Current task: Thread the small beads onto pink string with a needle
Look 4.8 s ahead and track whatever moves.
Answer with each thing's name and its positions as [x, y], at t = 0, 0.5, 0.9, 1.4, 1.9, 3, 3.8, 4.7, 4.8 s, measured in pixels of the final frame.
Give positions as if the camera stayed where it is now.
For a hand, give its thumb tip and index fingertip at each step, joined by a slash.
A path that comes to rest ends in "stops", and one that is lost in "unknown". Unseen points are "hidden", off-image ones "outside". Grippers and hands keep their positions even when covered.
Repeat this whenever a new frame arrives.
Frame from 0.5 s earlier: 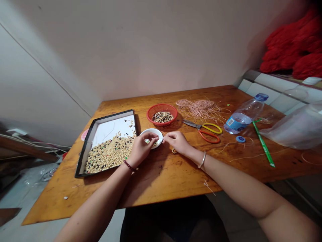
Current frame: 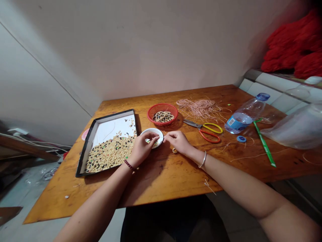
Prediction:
left hand: [159, 137]/[158, 137] [161, 140]/[160, 138] [156, 136]/[152, 131] [157, 136]/[153, 132] [158, 137]/[153, 131] [159, 138]/[154, 132] [160, 138]/[156, 131] [164, 143]/[161, 143] [163, 143]/[160, 145]

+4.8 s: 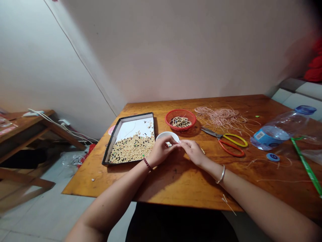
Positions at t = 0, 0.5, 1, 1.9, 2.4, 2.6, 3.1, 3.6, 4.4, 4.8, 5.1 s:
left hand: [180, 145]/[176, 147] [172, 142]/[171, 139] [173, 149]/[173, 143] [175, 148]/[172, 148] [175, 143]/[174, 142] [176, 140]/[175, 141] [175, 140]/[174, 142] [177, 141]/[175, 142] [175, 142]/[174, 142] [173, 145]/[173, 140] [173, 150]/[173, 144]
right hand: [178, 141]/[178, 150] [181, 138]/[184, 143] [184, 136]/[184, 139] [183, 138]/[185, 141] [180, 140]/[182, 143] [181, 139]/[183, 143] [182, 139]/[186, 143] [181, 139]/[185, 143] [181, 140]/[185, 143] [183, 138]/[187, 141] [181, 140]/[184, 144]

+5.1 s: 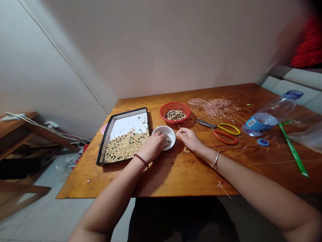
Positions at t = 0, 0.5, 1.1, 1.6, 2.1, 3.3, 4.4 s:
left hand: [169, 144]/[168, 138] [168, 142]/[168, 143] [170, 133]/[163, 130] [170, 133]/[163, 131] [169, 132]/[163, 131] [172, 133]/[166, 131] [170, 132]/[166, 130]

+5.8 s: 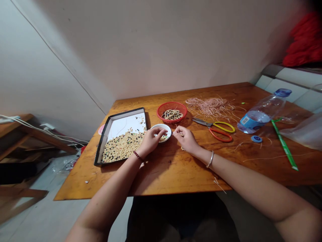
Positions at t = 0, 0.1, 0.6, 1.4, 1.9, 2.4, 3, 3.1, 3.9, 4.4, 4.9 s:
left hand: [167, 130]/[167, 134] [167, 131]/[168, 134] [167, 131]/[168, 133] [168, 132]/[167, 135] [169, 133]/[167, 137] [160, 129]/[160, 128] [163, 141]/[161, 138] [164, 141]/[162, 139] [165, 139]/[164, 140] [168, 136]/[167, 135] [168, 135]/[167, 135]
right hand: [173, 132]/[176, 136] [173, 132]/[176, 136] [173, 132]/[175, 136] [171, 133]/[173, 137] [176, 125]/[171, 136] [171, 132]/[172, 136] [171, 133]/[171, 138] [170, 133]/[171, 138] [174, 131]/[174, 135] [172, 134]/[172, 138] [172, 134]/[173, 138]

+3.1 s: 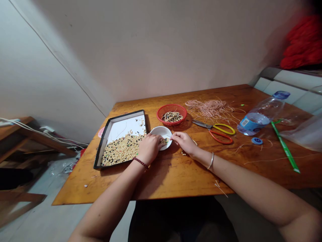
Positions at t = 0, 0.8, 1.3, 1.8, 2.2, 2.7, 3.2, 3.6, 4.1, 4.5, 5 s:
left hand: [164, 143]/[162, 142] [166, 142]/[164, 143] [168, 138]/[167, 138] [168, 138]/[167, 138] [168, 137]/[167, 138] [168, 138]/[168, 138] [169, 137]/[168, 131] stops

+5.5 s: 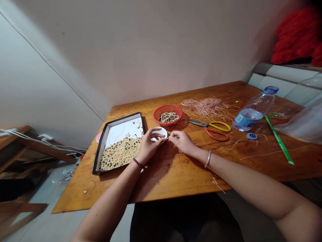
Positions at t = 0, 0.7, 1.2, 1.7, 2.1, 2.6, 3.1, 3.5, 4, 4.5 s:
pink beaded string with needle: [180, 151] [180, 150] [180, 151] [179, 150] [178, 149] [176, 148] [173, 149] [171, 150] [171, 146] [175, 149]
left hand: [165, 139]/[162, 130] [166, 138]/[163, 132] [165, 137]/[165, 140] [165, 138]/[164, 134] [167, 139]/[166, 140] [165, 142]/[165, 142] [161, 141]/[159, 143] [163, 142]/[163, 143] [163, 142]/[164, 143] [159, 137]/[162, 138]
right hand: [170, 137]/[170, 141] [169, 137]/[170, 141] [169, 137]/[170, 141] [168, 136]/[170, 141] [168, 137]/[170, 142] [169, 135]/[170, 142] [162, 138]/[167, 143] [164, 134]/[166, 141] [167, 131]/[168, 140] [169, 132]/[167, 136]

